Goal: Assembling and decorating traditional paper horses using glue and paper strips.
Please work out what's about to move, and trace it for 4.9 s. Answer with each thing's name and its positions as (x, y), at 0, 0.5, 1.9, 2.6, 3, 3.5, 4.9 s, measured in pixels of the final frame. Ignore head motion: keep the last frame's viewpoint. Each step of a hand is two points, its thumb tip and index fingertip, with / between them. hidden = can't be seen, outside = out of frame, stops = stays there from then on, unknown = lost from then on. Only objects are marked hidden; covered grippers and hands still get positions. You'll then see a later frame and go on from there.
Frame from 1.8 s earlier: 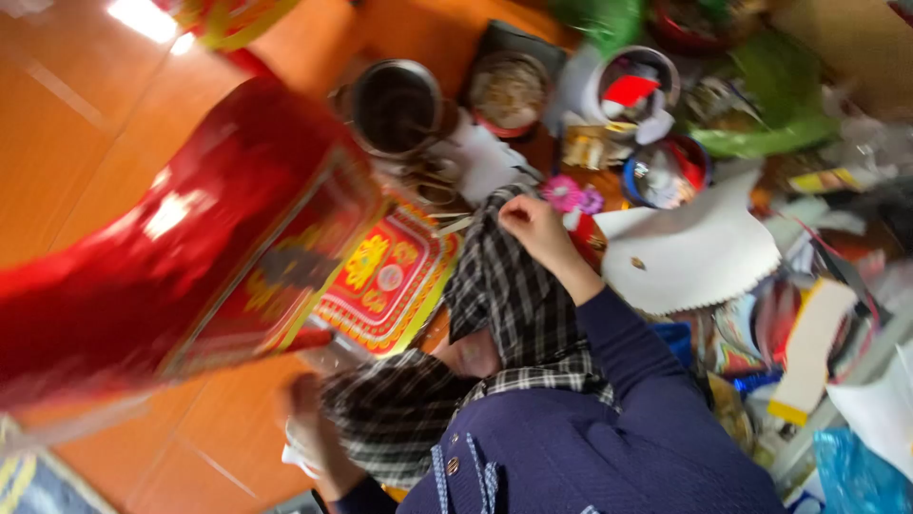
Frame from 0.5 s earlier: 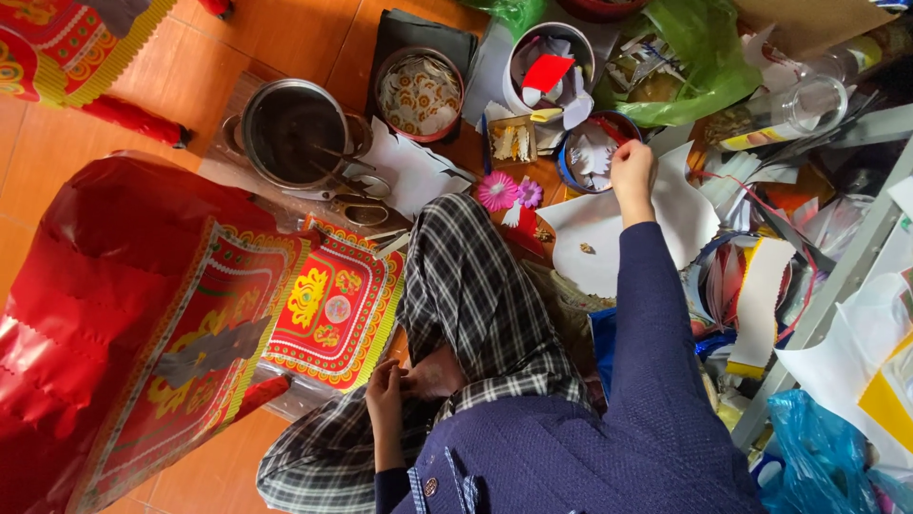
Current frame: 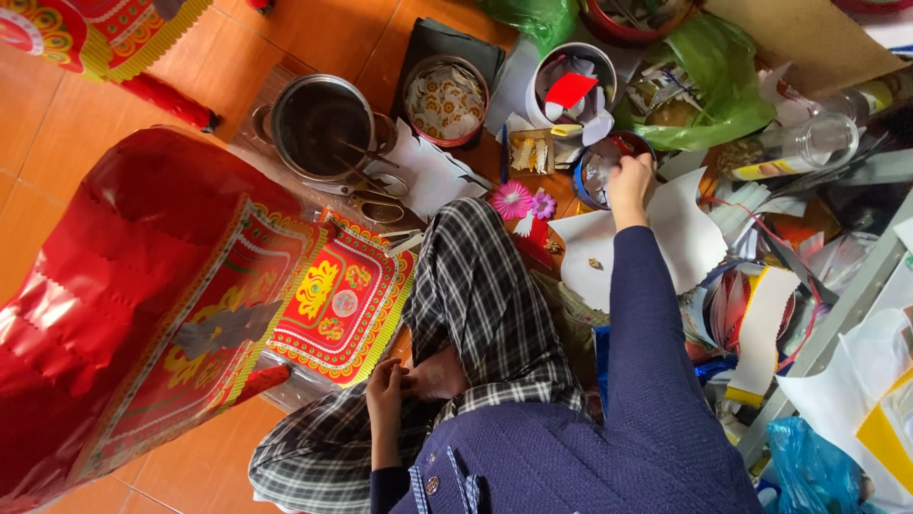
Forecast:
paper eye cutout: (609, 177) (435, 278) (332, 210) outside outside outside outside
left hand: (398, 365)/(401, 361) (406, 338)/(374, 305) (341, 374)/(343, 372) outside outside outside outside
right hand: (621, 166)/(619, 166) (441, 288)/(446, 282) (334, 209)/(340, 213) (158, 512)/(153, 505) outside outside unknown

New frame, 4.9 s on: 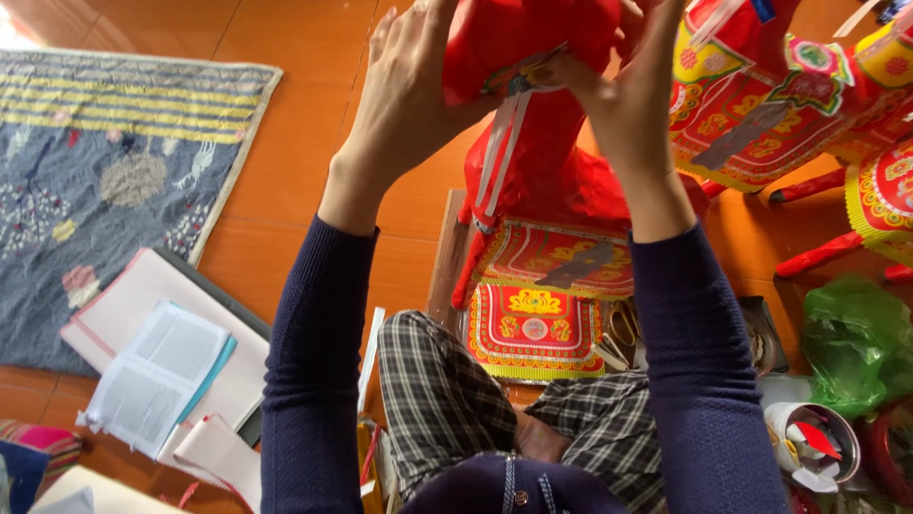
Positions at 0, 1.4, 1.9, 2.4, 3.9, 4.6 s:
paper eye cutout: (525, 74) hidden hidden hidden hidden (408, 22)
yellow fringed paper mane strip: hidden outside (267, 457) (242, 369) (544, 368) (518, 322)
left hand: (500, 93)/outside (246, 513)/(243, 511) (266, 501)/(247, 506) (298, 393)/(300, 376) (550, 376)/(550, 351) (527, 337)/(522, 333)
right hand: (556, 58)/outside (529, 347)/(533, 346) (525, 353)/(528, 352) (493, 357)/(484, 363) (551, 351)/(559, 345) (666, 292)/(667, 287)

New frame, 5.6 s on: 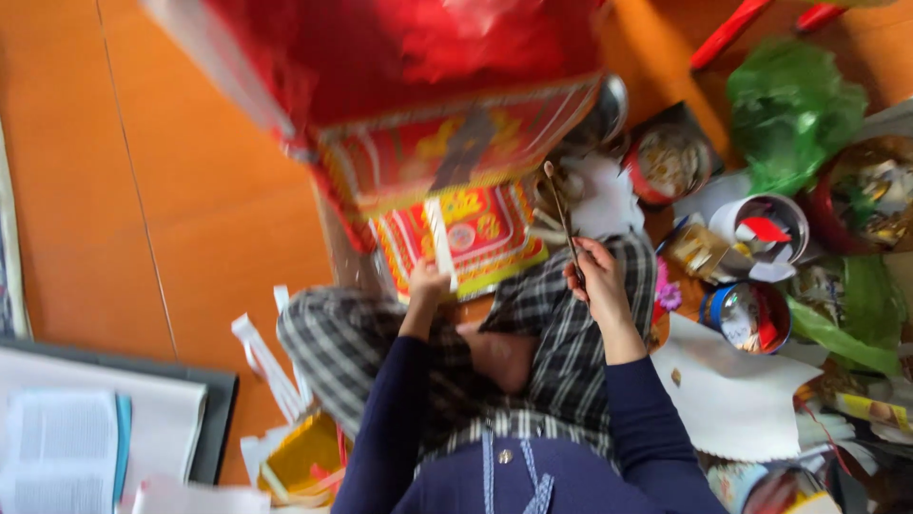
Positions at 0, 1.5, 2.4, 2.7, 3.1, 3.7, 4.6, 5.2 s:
yellow fringed paper mane strip: (439, 240) (437, 241) (432, 237) (427, 244) (427, 244) (435, 245) (418, 253) (405, 256)
wooden glue stick: (562, 221) (473, 254) (499, 304) (453, 259) (427, 246) (427, 226) (455, 295) (463, 314)
left hand: (448, 267)/(434, 255) (450, 280)/(443, 272) (452, 278)/(440, 266) (429, 257)/(436, 270) (444, 266)/(441, 266) (442, 268)/(441, 264) (421, 257)/(432, 251) (413, 254)/(420, 254)
right hand: (578, 252)/(570, 240) (481, 268)/(467, 250) (517, 331)/(501, 313) (482, 291)/(464, 273) (457, 278)/(440, 264) (446, 267)/(430, 240) (491, 335)/(469, 315) (509, 359)/(490, 339)

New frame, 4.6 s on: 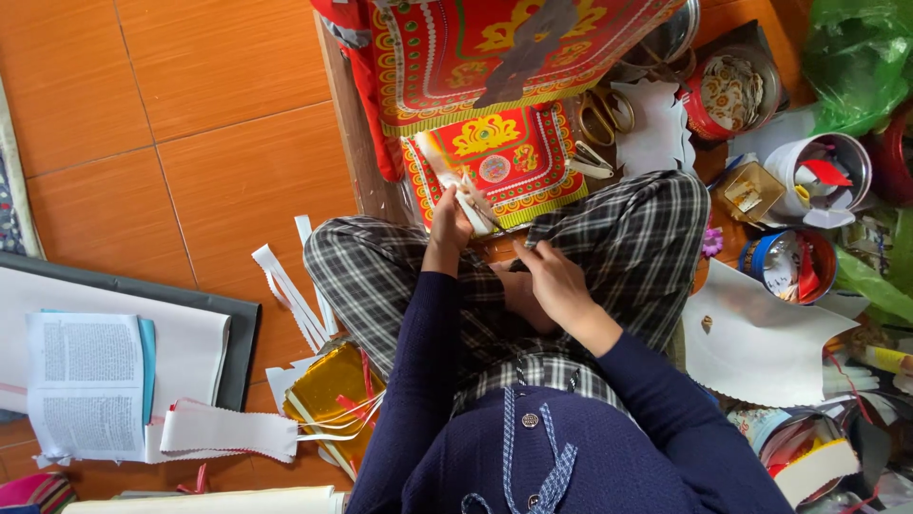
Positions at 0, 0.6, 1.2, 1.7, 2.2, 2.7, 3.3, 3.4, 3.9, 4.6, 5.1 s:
yellow fringed paper mane strip: (454, 183) (441, 185) (450, 191) (462, 176) (482, 194) (490, 157) outside outside hidden hidden hidden
wooden glue stick: (499, 226) (506, 246) (609, 95) (657, 69) hidden hidden hidden hidden hidden hidden hidden
left hand: (458, 187)/(469, 182) (451, 183)/(454, 184) (470, 190)/(469, 190) (474, 191)/(470, 189) (462, 210)/(457, 183) (418, 207)/(412, 175) (219, 92)/(200, 65) (125, 5)/outside unknown
right hand: (539, 268)/(516, 247) (557, 293)/(537, 273) (593, 119)/(594, 129) (491, 244)/(495, 228) (534, 187)/(542, 186) (615, 117)/(618, 119) outside outside unknown

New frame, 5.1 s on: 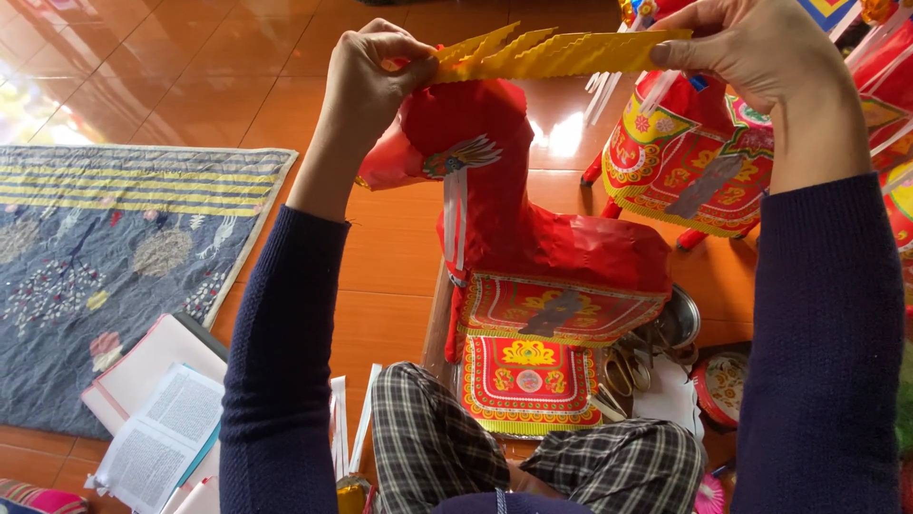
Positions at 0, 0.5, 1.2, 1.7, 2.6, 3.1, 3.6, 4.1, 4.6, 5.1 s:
yellow fringed paper mane strip: (545, 53) (523, 81) (502, 96) (484, 96) (477, 96) (476, 95) (475, 94) (490, 76) (523, 44) (535, 36)
left hand: (441, 64)/(439, 54) (437, 66)/(435, 62) (431, 68)/(429, 63) (425, 70)/(423, 61) (421, 73)/(416, 63) (419, 73)/(415, 65) (418, 75)/(413, 65) (410, 70)/(412, 66) (424, 66)/(428, 51) (418, 68)/(429, 56)
right hand: (651, 58)/(646, 35) (615, 117)/(616, 106) (591, 156)/(590, 140) (536, 176)/(538, 163) (519, 182)/(513, 170) (514, 186)/(513, 173) (519, 176)/(546, 145) (522, 196)/(546, 173) (540, 250)/(546, 232) (493, 334)/(489, 325)

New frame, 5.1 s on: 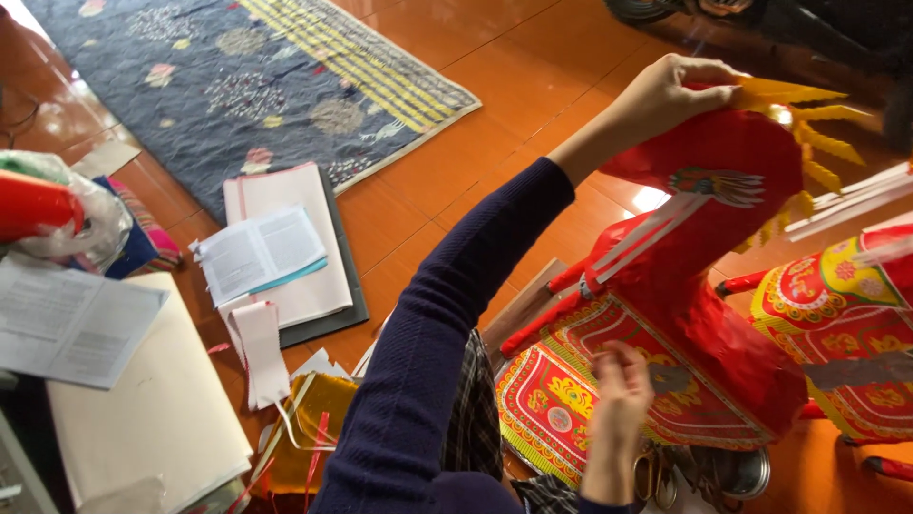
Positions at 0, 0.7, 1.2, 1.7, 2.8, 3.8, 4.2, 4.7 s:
red paper horse: (671, 293) (697, 337) (709, 344) (728, 369) (643, 300) (691, 293) stops
yellow fringed paper mane strip: (806, 128) hidden hidden hidden hidden (830, 218) stops
wooden glue stick: hidden hidden hidden hidden hidden (723, 448) (685, 444) (769, 415)
left hand: (733, 90)/(747, 85) (523, 361)/(521, 319) (543, 372)/(549, 362) (542, 362)/(549, 354) (515, 343)/(515, 330) (497, 324)/(497, 303) (511, 322)/(508, 301) (526, 338)/(526, 315)
right hand: (602, 360)/(604, 350) (505, 427)/(512, 423) (540, 327)/(578, 310) (624, 296)/(644, 307) (683, 373)/(701, 365) (706, 465)/(717, 462) (678, 455)/(690, 454) (740, 443)/(744, 434)

